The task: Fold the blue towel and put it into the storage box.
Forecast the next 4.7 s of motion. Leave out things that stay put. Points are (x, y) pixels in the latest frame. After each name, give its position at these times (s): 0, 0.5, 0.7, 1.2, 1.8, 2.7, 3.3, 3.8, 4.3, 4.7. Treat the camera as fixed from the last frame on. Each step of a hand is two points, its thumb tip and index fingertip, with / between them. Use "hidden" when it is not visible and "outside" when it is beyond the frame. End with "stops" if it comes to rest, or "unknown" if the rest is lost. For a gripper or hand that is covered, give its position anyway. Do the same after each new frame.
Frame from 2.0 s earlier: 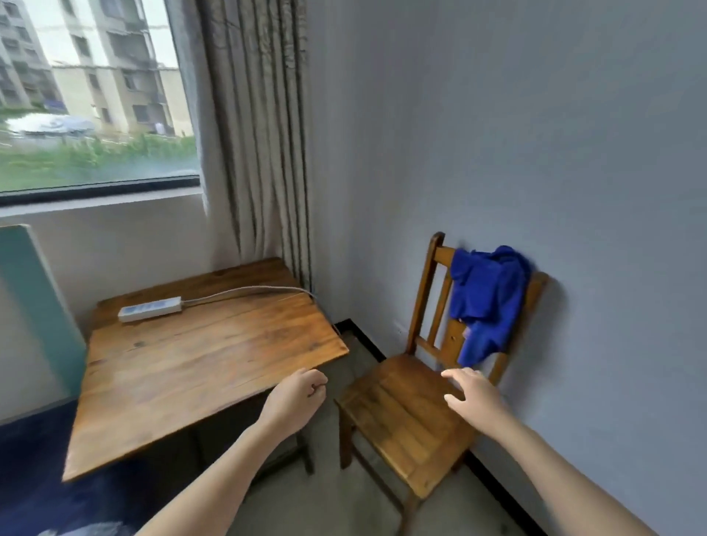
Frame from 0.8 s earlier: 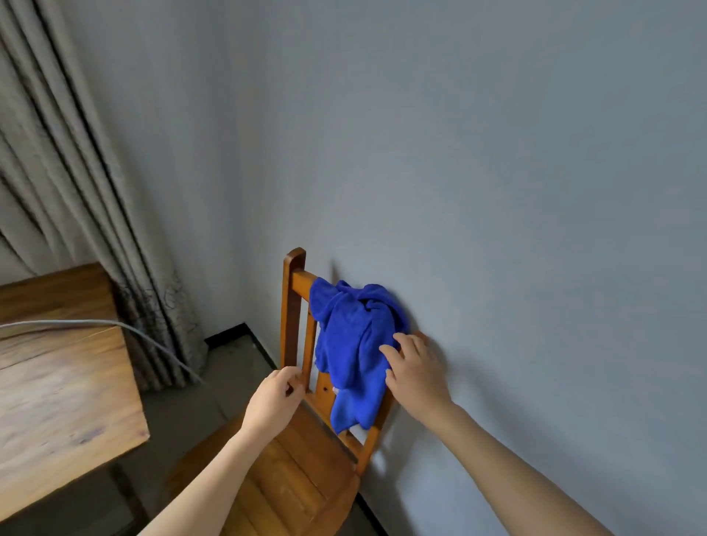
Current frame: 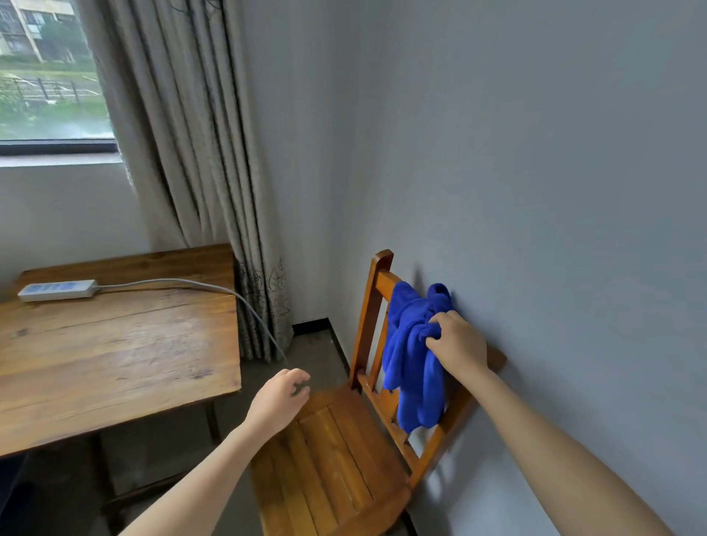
blue towel: (415, 348) (330, 396) (302, 405) (256, 435) (240, 450) (279, 431) (292, 343) (295, 409) (289, 436) (307, 391)
left hand: (308, 383)/(309, 369) (285, 372)/(292, 339) (250, 361)/(255, 360) (263, 347)/(272, 351) (254, 345)/(262, 350) (202, 398)/(203, 390) (207, 274)/(201, 272) (291, 367)/(293, 367) (276, 408)/(281, 408) (242, 437)/(247, 426)
right hand: (431, 329)/(431, 316) (346, 321)/(347, 318) (324, 337)/(330, 331) (261, 392)/(277, 382) (236, 385)/(240, 377) (315, 339)/(312, 331) (358, 291)/(353, 287) (310, 367)/(298, 358) (292, 400)/(281, 394) (330, 307)/(321, 306)

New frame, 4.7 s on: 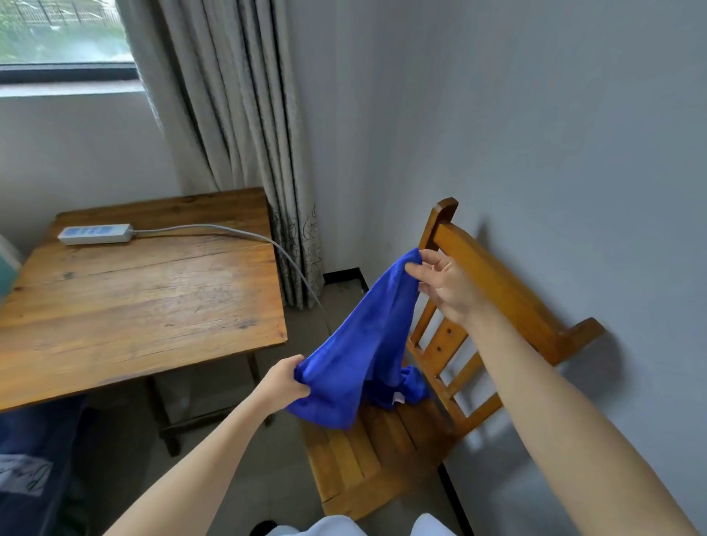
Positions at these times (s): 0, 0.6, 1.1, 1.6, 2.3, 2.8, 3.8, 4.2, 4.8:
blue towel: (362, 348) (350, 269) (346, 230) (373, 312) (389, 439) (370, 415) (357, 414) (355, 412) (356, 423)
left hand: (304, 394)/(307, 382) (237, 182)/(245, 171) (225, 139)/(239, 130) (273, 293)/(288, 290) (309, 428)/(318, 428) (303, 406)/(310, 403) (292, 386)/(297, 385) (289, 386)/(290, 385) (303, 443)/(294, 451)
right hand: (404, 265)/(395, 263) (465, 114)/(465, 118) (493, 77)/(489, 71) (491, 188)/(489, 186) (472, 385)/(472, 393) (430, 371)/(431, 376) (408, 369)/(408, 374) (397, 351)/(397, 357) (413, 405)/(420, 396)

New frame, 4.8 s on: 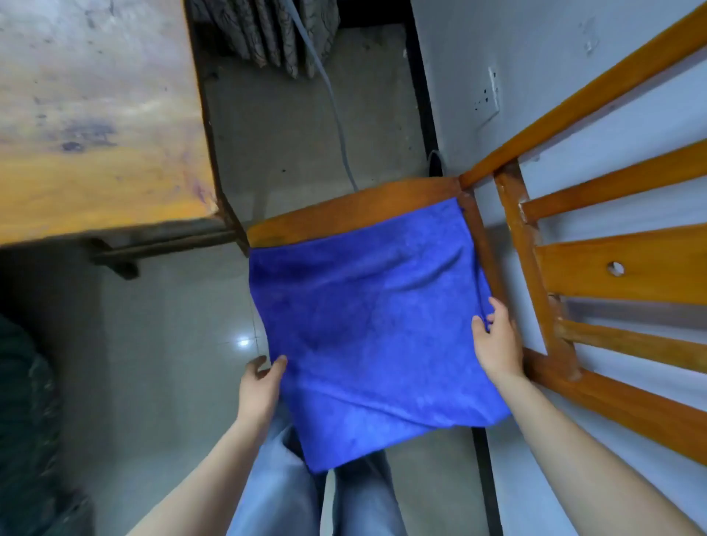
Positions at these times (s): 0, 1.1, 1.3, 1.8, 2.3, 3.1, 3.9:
blue towel: (373, 332) (391, 342) (388, 340) (385, 343) (399, 362) (371, 320) (370, 291)
left hand: (283, 356)/(271, 355) (313, 478)/(315, 486) (322, 469)/(306, 451) (317, 482)/(317, 478) (292, 468)/(299, 461) (249, 329)/(257, 334) (297, 402)/(294, 355)
right hand: (476, 317)/(490, 298) (528, 410)/(523, 404) (501, 403)/(512, 382) (498, 410)/(501, 398) (553, 399)/(559, 406) (489, 271)/(485, 263) (428, 319)/(430, 285)

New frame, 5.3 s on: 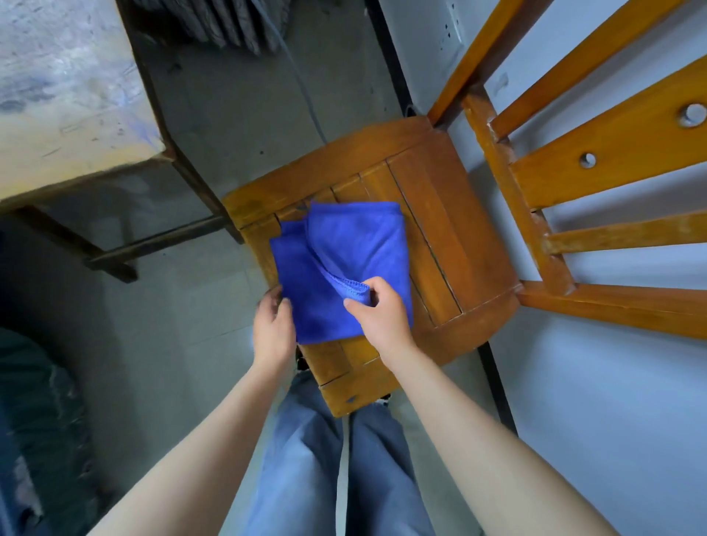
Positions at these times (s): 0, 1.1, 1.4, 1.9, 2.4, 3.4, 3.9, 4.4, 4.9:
blue towel: (342, 267) (333, 274) (335, 271) (403, 344) (490, 413) hidden hidden hidden hidden
left hand: (286, 302)/(285, 286) (308, 360)/(328, 313) (300, 349)/(321, 310) (325, 391)/(355, 349) unknown
right hand: (345, 299)/(353, 295) (393, 359)/(368, 318) (385, 337)/(370, 317) (463, 362)/(434, 353) unknown

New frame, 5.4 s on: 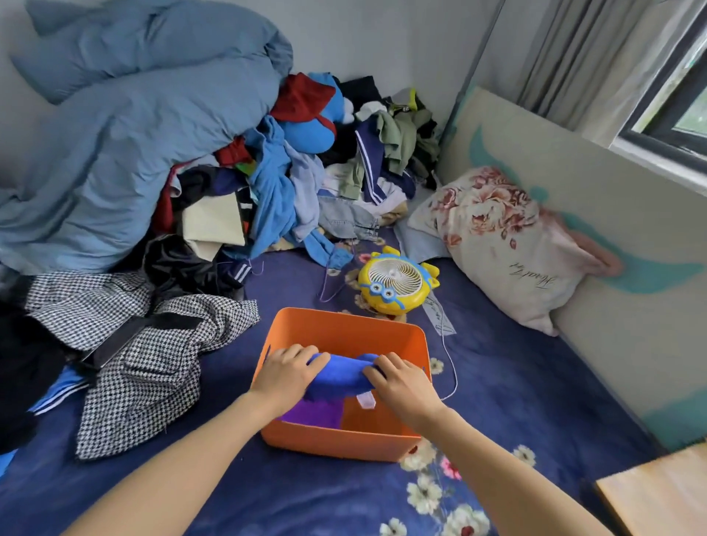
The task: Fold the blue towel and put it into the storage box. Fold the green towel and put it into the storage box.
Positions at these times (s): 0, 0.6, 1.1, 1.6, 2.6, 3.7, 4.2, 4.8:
blue towel: (339, 376) (336, 342) (308, 375) (305, 379) (305, 379) (305, 379) hidden hidden
left hand: (300, 375)/(320, 362) (283, 366)/(310, 348) (273, 406)/(283, 391) (278, 395)/(283, 391) (315, 279)/(317, 260) unknown
right hand: (384, 398)/(370, 376) (366, 378)/(358, 354) (334, 418)/(326, 405) (338, 389)/(331, 377) (417, 291)/(406, 258) outside unknown

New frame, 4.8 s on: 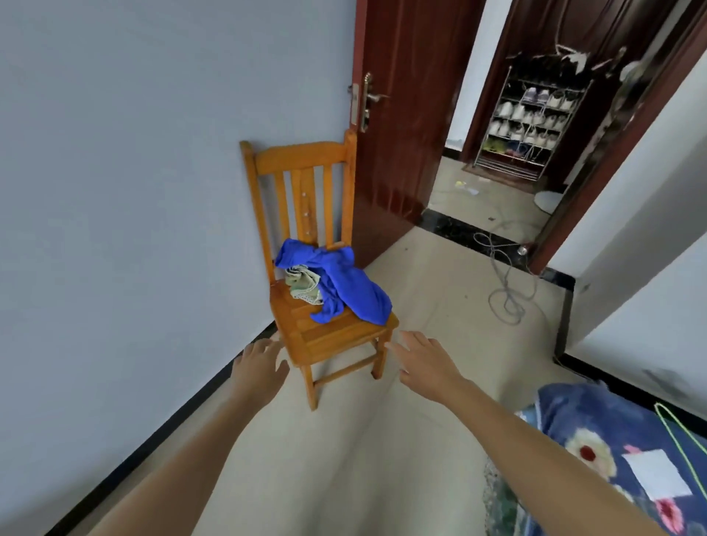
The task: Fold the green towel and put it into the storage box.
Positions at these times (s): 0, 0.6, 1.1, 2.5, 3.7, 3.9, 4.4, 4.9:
green towel: (303, 284) (303, 284) (303, 284) (299, 284) (276, 258) (303, 237) (345, 214) (365, 216)
left hand: (285, 357)/(282, 339) (266, 310)/(259, 305) (284, 274)/(274, 274) (290, 328)/(282, 334) (290, 244)/(289, 249) (297, 211)/(294, 223) (330, 181)/(336, 175) (357, 186)/(362, 183)
right hand: (399, 364)/(387, 336) (357, 280)/(344, 269) (352, 241)/(339, 235) (327, 290)/(318, 286) (287, 215)/(278, 222) (292, 192)/(281, 197) (327, 158)/(316, 162) (352, 164)/(332, 157)

